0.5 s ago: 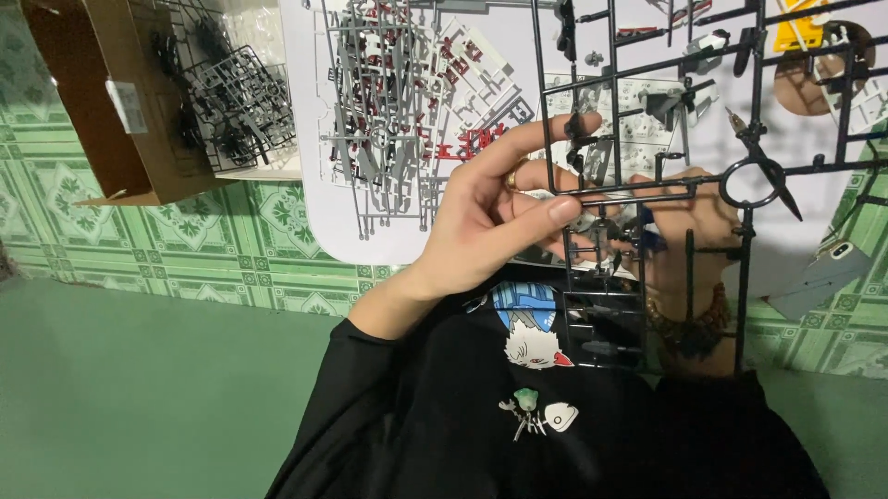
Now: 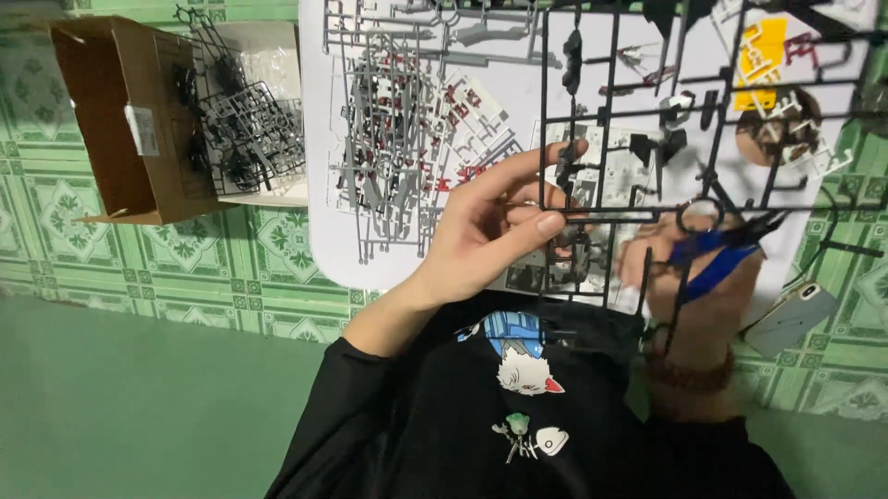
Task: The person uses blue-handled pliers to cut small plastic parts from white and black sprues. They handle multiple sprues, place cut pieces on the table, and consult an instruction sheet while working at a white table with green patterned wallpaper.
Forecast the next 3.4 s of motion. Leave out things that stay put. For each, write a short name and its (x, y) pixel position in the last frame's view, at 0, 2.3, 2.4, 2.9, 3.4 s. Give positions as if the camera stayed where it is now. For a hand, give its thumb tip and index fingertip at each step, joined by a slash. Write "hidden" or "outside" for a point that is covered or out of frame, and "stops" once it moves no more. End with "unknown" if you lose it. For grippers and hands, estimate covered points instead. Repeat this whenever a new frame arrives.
large black plastic sprue: (666, 173) (704, 244) (703, 248) (681, 255) (598, 192)
blue-handled pliers: (724, 249) (640, 278) (641, 274) (803, 228) (739, 258)
left hand: (554, 221)/(565, 149) (585, 247)/(590, 255) (586, 248)/(589, 256) (560, 266)/(578, 248) (387, 166)/(382, 96)
right hand: (722, 296)/(702, 243) (710, 257)/(686, 249) (717, 239)/(646, 231) (792, 217)/(789, 196) (741, 278)/(735, 234)

